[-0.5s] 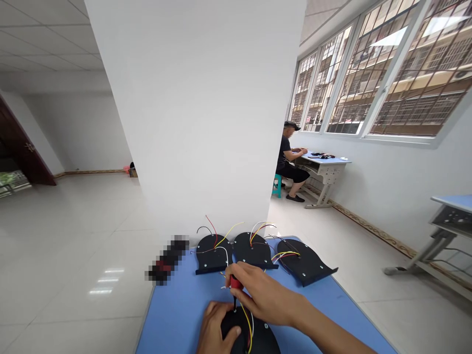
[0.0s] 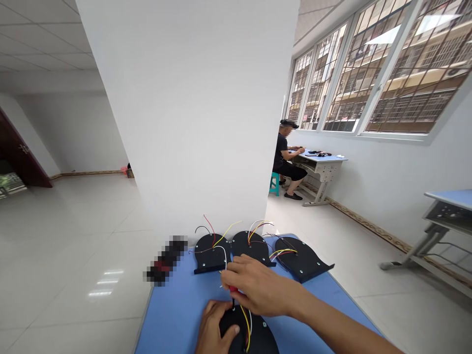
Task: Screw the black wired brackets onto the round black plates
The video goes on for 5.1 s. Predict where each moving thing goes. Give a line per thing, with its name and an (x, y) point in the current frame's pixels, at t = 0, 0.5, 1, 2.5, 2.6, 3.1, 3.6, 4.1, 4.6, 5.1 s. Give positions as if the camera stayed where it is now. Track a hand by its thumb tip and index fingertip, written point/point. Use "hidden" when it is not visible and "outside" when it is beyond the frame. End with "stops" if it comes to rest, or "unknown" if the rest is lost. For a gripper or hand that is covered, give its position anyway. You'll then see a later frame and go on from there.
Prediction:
red-handled screwdriver: (233, 291) (232, 291) (236, 299) (268, 300) (268, 299) (269, 297) (265, 301) (267, 309) (272, 303) (268, 300)
black wired bracket plate: (248, 334) (249, 338) (254, 342) (247, 344) (248, 344) (246, 340) (248, 342) (247, 344) (247, 344) (250, 349)
left hand: (232, 329)/(235, 306) (230, 317)/(235, 307) (229, 307)/(236, 311) (254, 327)/(258, 313) (255, 326)/(259, 313) (255, 326)/(261, 317) (254, 327)/(259, 316) (252, 322)/(260, 318) (252, 314)/(257, 312) (252, 318)/(259, 313)
right hand: (232, 288)/(230, 289) (226, 293)/(224, 281) (232, 299)/(222, 288) (268, 302)/(261, 300) (271, 303)/(262, 303) (263, 294)/(267, 293) (259, 298)/(258, 295) (262, 290)/(253, 290) (276, 302)/(262, 300) (269, 306)/(260, 300)

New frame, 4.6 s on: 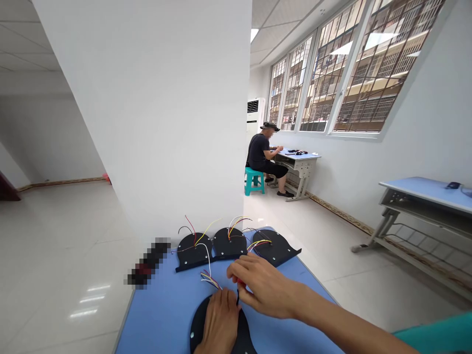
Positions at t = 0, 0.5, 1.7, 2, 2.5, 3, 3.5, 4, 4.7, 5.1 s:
red-handled screwdriver: (240, 287) (238, 285) (239, 289) (206, 297) (195, 305) (194, 311) hidden hidden hidden hidden
black wired bracket plate: (221, 327) (221, 329) (213, 337) (213, 337) (208, 347) (212, 349) (216, 349) (213, 347) (213, 350) (212, 352)
left hand: (231, 304)/(236, 301) (230, 307)/(237, 301) (161, 322)/(165, 327) (162, 322)/(162, 326) (187, 349)/(190, 330) (197, 351)/(197, 325) (198, 353)/(197, 327) (197, 347)/(195, 328) (191, 337)/(198, 334) (190, 333)/(197, 335)
right hand: (244, 286)/(232, 285) (238, 290)/(231, 286) (237, 289)/(233, 296) (207, 301)/(198, 305) (198, 311)/(186, 316) (184, 318)/(194, 308) (181, 324)/(181, 315) (178, 325)/(173, 317) (182, 322)/(171, 324) (184, 324)/(170, 328)

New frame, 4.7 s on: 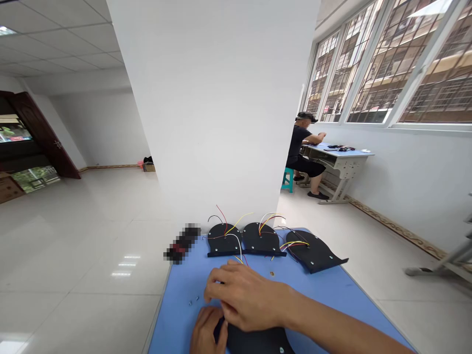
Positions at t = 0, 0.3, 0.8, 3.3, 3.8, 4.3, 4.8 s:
red-handled screwdriver: hidden hidden (259, 283) hidden hidden hidden (298, 311)
black wired bracket plate: (255, 336) (255, 338) (253, 322) hidden (250, 320) (254, 324) (258, 329)
left hand: (223, 316)/(228, 315) (222, 313)/(227, 316) (192, 315)/(192, 313) unknown
right hand: (221, 302)/(211, 301) (224, 304)/(211, 305) (258, 286)/(252, 289) (238, 343)/(246, 340) outside/(240, 348) (249, 339)/(236, 337) (301, 308)/(292, 311)

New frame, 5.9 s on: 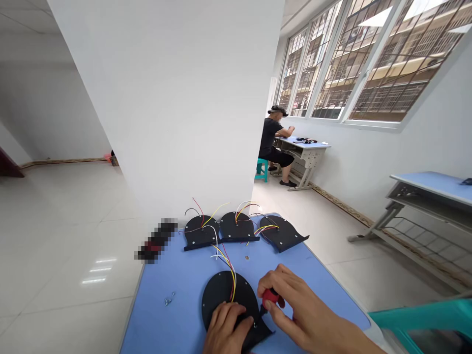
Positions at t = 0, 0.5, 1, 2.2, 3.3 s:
red-handled screwdriver: (269, 299) (269, 309) (261, 321) (279, 314) (296, 291)
left hand: outside/(253, 320) outside/(253, 314) (257, 344)/(256, 319) (254, 327)/(256, 320) (175, 286)/(174, 292)
right hand: (270, 300)/(263, 304) (261, 298)/(267, 309) (255, 316)/(254, 319) (283, 312)/(270, 310) (287, 326)/(279, 314)

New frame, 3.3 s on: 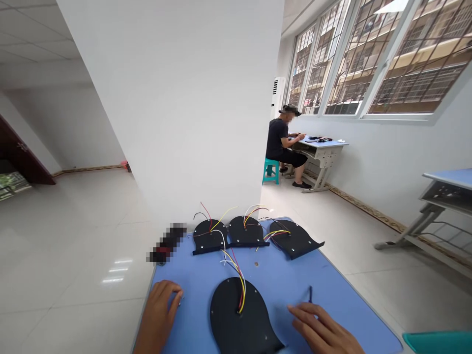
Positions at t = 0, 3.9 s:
red-handled screwdriver: (310, 303) (280, 278)
right hand: (300, 340)/(291, 326) (368, 262)/(359, 270)

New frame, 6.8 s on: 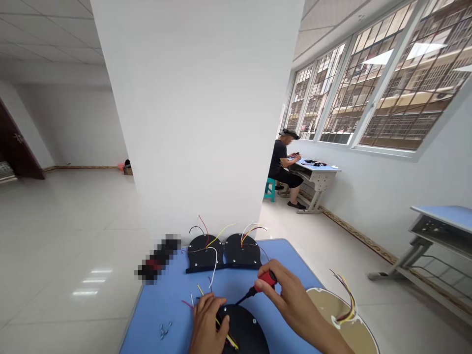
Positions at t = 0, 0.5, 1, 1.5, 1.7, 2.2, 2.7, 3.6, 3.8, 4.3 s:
red-handled screwdriver: (260, 284) (232, 276) (227, 282) (228, 284) (227, 291) (224, 289) (228, 301) (260, 283) (280, 292) (277, 302)
black wired bracket plate: (240, 335) (240, 335) (240, 335) (240, 335) (240, 336) (240, 339) (241, 340) (241, 346) stops
left hand: (221, 317)/(227, 302) (222, 317)/(227, 303) (221, 319)/(227, 305) (221, 319)/(227, 307) (223, 319)/(229, 305) (222, 321)/(228, 308) (222, 311)/(229, 309) (204, 306)/(208, 309) (167, 330)/(170, 327) (173, 337)/(175, 332)
right hand: (256, 278)/(260, 284) (228, 272)/(234, 279) (222, 285)/(225, 286) (230, 288)/(224, 285) (232, 292)/(222, 297) (224, 294)/(220, 285) (224, 284)/(222, 281) (262, 286)/(257, 286) (282, 292)/(278, 295) (280, 302)/(275, 305)

